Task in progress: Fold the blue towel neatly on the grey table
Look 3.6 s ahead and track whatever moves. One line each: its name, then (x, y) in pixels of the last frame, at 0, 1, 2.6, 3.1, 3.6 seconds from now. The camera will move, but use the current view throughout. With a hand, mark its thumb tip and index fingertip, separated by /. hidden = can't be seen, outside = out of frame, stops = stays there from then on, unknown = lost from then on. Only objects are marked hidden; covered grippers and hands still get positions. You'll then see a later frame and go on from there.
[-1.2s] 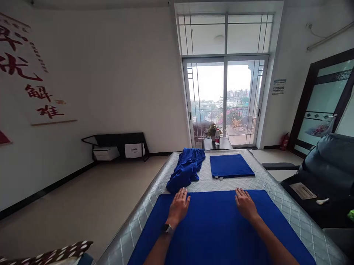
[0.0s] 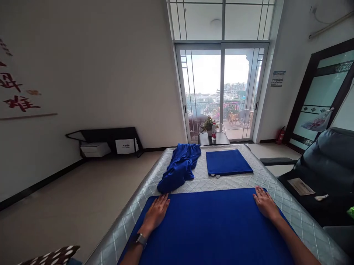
left hand: (168, 204)/(169, 195) (158, 202)/(157, 194) (159, 207)/(158, 198) (155, 212)/(159, 201) (158, 206)/(155, 196)
right hand: (253, 197)/(254, 188) (257, 196)/(257, 188) (261, 200)/(262, 191) stops

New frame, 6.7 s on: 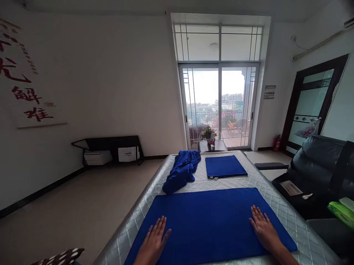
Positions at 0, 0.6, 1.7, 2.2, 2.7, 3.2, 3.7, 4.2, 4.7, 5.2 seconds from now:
left hand: (173, 234)/(177, 221) (146, 245)/(155, 232) (148, 257)/(155, 238) (166, 228)/(166, 215) (207, 200)/(206, 192) (195, 198)/(196, 191) (161, 200)/(161, 195) (159, 202)/(159, 195) (169, 196)/(169, 189) (207, 199)/(208, 192)
right hand: (244, 221)/(245, 209) (269, 223)/(267, 211) (268, 235)/(263, 226) (252, 217)/(249, 207) (207, 199)/(208, 192) (212, 197)/(214, 190) (249, 194)/(250, 187) (250, 194)/(251, 187) (243, 191)/(243, 185) (208, 199)/(207, 192)

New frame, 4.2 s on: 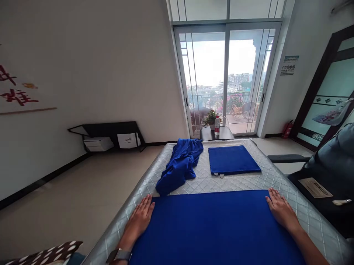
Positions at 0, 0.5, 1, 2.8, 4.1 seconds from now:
blue towel: (212, 228) (215, 236) (212, 231) (216, 236) (214, 234)
left hand: (151, 207)/(151, 196) (161, 204)/(161, 193) (211, 209)/(212, 198) unknown
right hand: (269, 201)/(269, 190) (261, 200)/(259, 190) (213, 210)/(211, 198) (263, 202)/(261, 191) (268, 202)/(266, 192)

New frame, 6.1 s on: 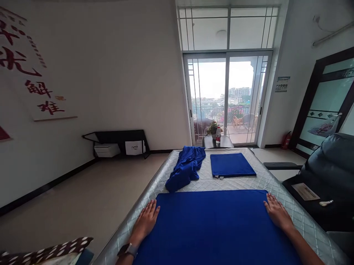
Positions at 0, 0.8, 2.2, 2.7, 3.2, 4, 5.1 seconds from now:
left hand: (152, 214)/(159, 206) (195, 220)/(195, 206) (213, 251)/(212, 229) (148, 260)/(157, 242) unknown
right hand: (265, 204)/(262, 195) (228, 218)/(228, 205) (215, 244)/(217, 225) (280, 245)/(277, 229) (277, 232)/(275, 216) (213, 202)/(213, 193) (262, 199)/(262, 192)

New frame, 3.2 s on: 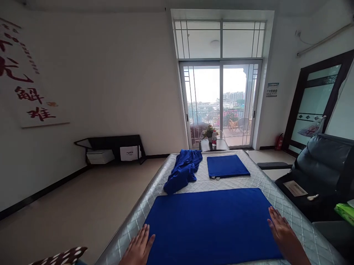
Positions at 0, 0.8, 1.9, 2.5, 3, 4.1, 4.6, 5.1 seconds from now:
right hand: (268, 223)/(267, 210) (210, 201)/(210, 192) (255, 196)/(256, 190) (254, 194)/(254, 188) (211, 201)/(210, 193) (254, 196)/(255, 189) (252, 194)/(252, 187) (211, 200)/(211, 192)

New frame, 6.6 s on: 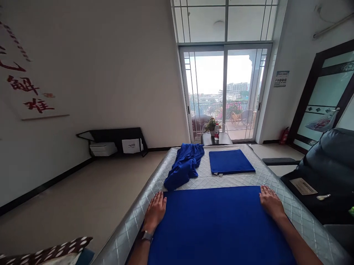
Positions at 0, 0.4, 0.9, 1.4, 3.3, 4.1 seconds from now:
left hand: (164, 200)/(162, 193) (208, 211)/(207, 200) (203, 215)/(203, 204) (153, 228)/(156, 215) unknown
right hand: (262, 196)/(261, 187) (220, 210)/(219, 198) (228, 211)/(228, 200) (275, 213)/(275, 202) (283, 232)/(278, 217) (214, 201)/(213, 192)

